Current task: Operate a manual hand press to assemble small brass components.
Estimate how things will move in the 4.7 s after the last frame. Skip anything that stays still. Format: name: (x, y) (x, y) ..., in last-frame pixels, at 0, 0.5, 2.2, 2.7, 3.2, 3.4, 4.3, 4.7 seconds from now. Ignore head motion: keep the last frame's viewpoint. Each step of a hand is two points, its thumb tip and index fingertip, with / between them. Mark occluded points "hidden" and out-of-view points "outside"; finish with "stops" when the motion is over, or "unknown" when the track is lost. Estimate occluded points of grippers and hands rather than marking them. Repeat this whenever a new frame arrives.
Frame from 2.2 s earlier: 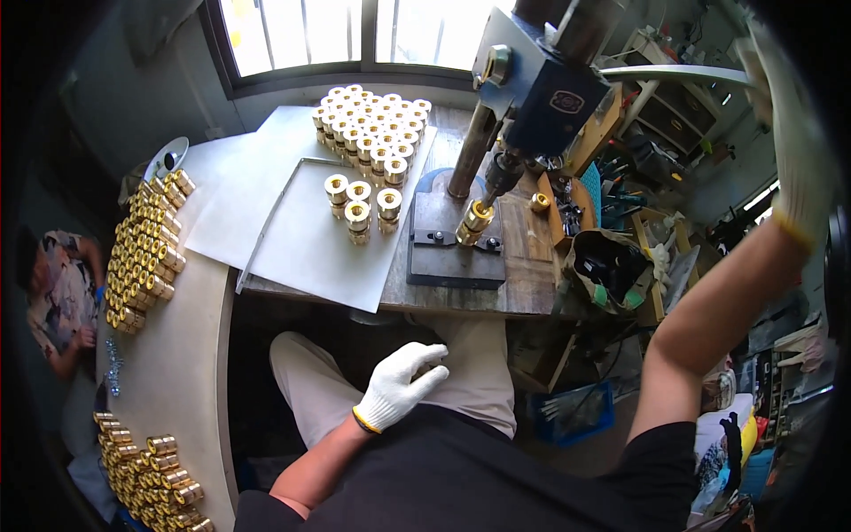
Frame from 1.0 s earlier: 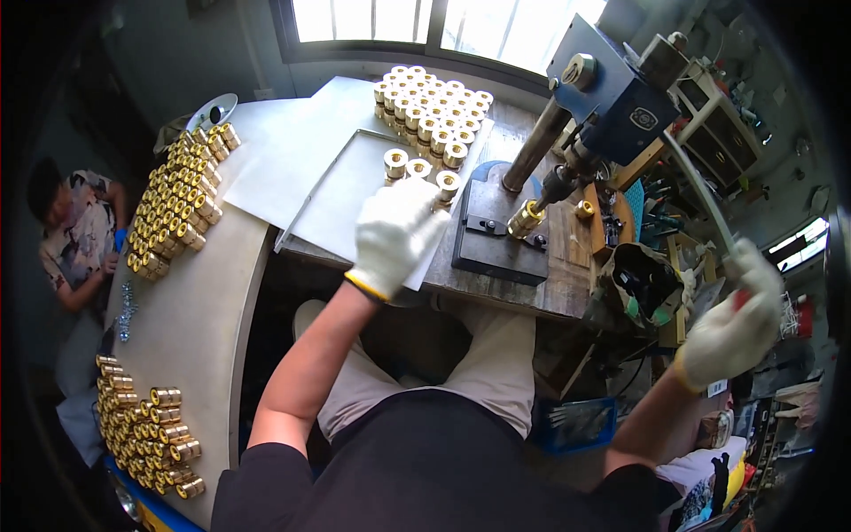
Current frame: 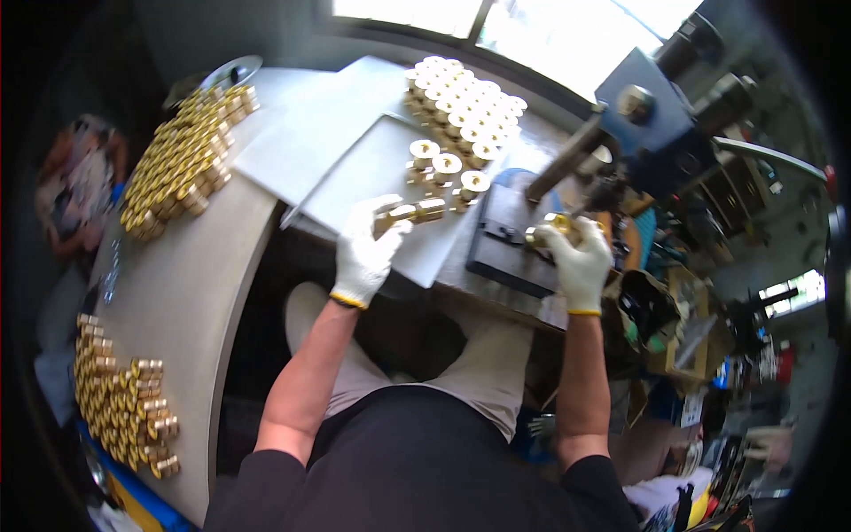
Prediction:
metal press lever with red knob: (771, 153) (771, 153) hidden (675, 245) (655, 234) (656, 243) (760, 146) (760, 146)
brass fitting: (549, 233) (437, 232) (393, 223) stops
brass fitting: (415, 213) (363, 228) (530, 226) (530, 226) (530, 226) (530, 226) (540, 228) (554, 232)
left hand: (404, 225)/(394, 200) (346, 248)/(332, 223) (498, 371)/(507, 342) (587, 386)/(618, 351) (667, 384)/(672, 346) (625, 416)/(649, 383) (357, 194)/(356, 178) (373, 188)/(366, 191)
right hand: (545, 227)/(565, 221) (423, 243)/(440, 218) unknown

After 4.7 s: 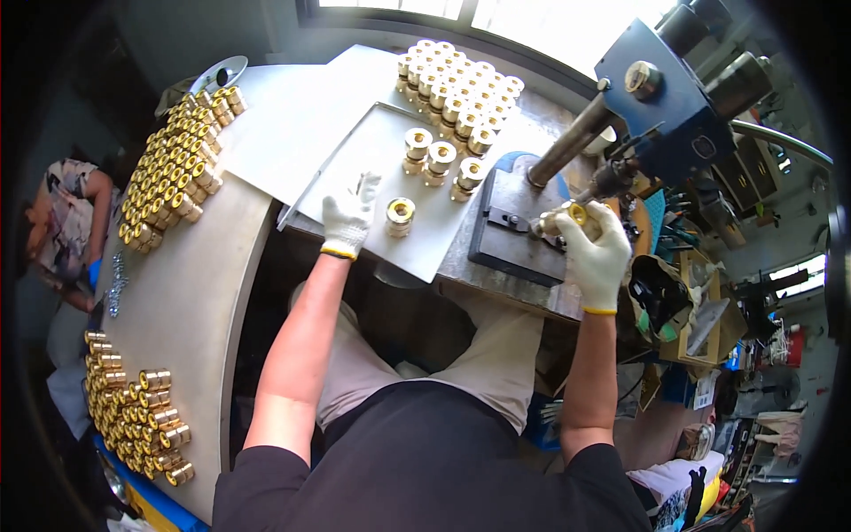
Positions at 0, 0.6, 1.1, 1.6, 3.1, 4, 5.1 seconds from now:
metal press lever with red knob: (785, 140) (785, 140) (785, 140) (785, 140) (775, 138) (673, 227) (780, 134)
brass fitting: (564, 219) (428, 213) (419, 206) stops
brass fitting: (416, 150) (416, 150) (415, 138) (382, 165) (546, 217) stops
left hand: (375, 179)/(368, 183) (383, 177)/(373, 178) (419, 153)/(429, 135) (365, 169)/(359, 150) (492, 356)/(497, 326) (689, 366)/(682, 338) (374, 188)/(380, 186)
right hand: (559, 219)/(577, 209) (422, 225)/(437, 197) (487, 295)/(493, 282) (527, 291)/(526, 284) unknown

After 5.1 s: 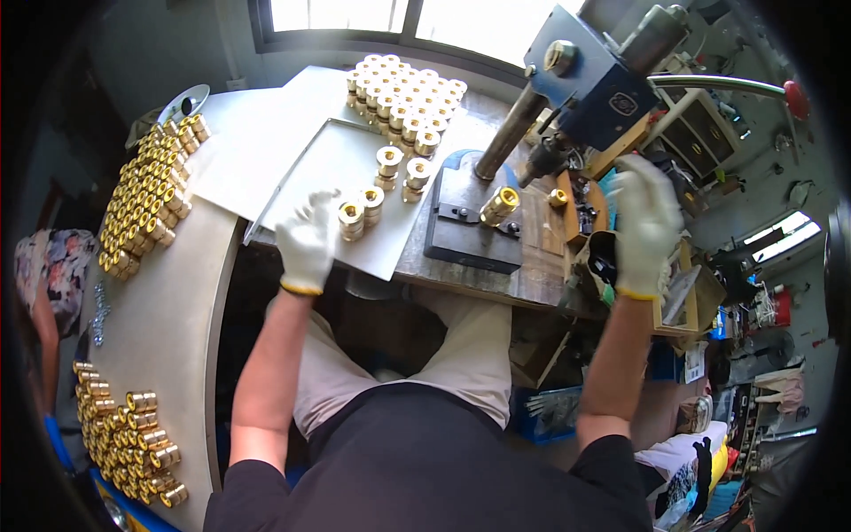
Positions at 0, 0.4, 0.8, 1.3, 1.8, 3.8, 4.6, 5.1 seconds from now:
metal press lever with red knob: (725, 82) (725, 82) (725, 82) (725, 82) (725, 82) hidden (636, 185) (637, 191)
brass fitting: (499, 206) (503, 207) (452, 231) (379, 220) stops
brass fitting: (387, 168) (387, 168) (387, 168) (387, 168) (389, 164) (505, 204) stops
left hand: (333, 198)/(339, 195) (318, 183)/(312, 175) (329, 186)/(321, 173) (341, 186)/(333, 174) (397, 170)/(402, 152) (466, 343)/(466, 319) (662, 364)/(673, 309) (543, 356)/(565, 306)
right hand: (625, 177)/(628, 163) (498, 208)/(517, 196) (450, 241)/(465, 216) (394, 256)/(409, 228) (487, 279)/(490, 272) unknown

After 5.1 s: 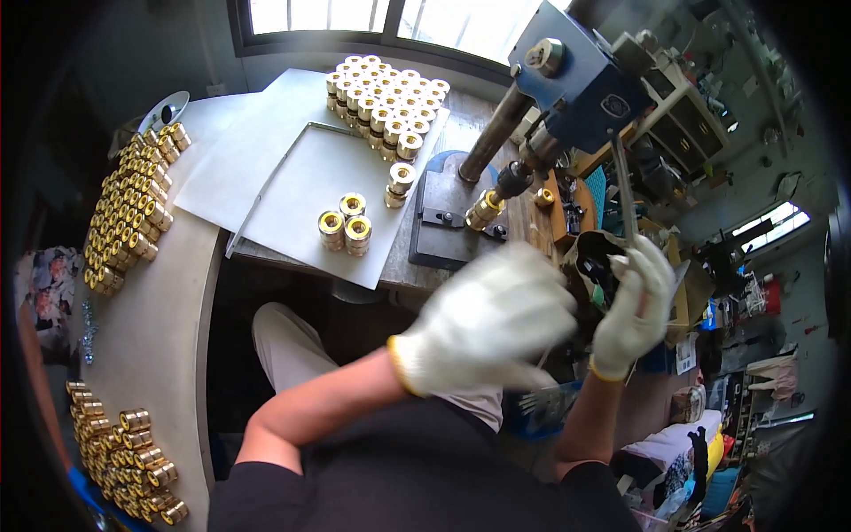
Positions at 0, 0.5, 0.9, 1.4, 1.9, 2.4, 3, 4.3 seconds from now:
metal press lever with red knob: (625, 193) (702, 77) stops
brass fitting: (485, 209) (485, 209) (484, 206) (431, 229) (372, 222) hidden hidden hidden
left hand: (531, 362)/(552, 312) (274, 203)/(285, 188) (298, 204)/(298, 198) (313, 203)/(304, 201) (306, 196)/(303, 193) (391, 235)/(370, 195) (281, 176)/(260, 159) (201, 144)/(203, 145)
right hand: (633, 262)/(644, 238) (671, 146)/(672, 128) (472, 213)/(500, 196) (429, 239)/(443, 208) (386, 237)/(390, 208) (429, 288)/(430, 280) (432, 286)/(431, 278) (435, 295)/(435, 285)

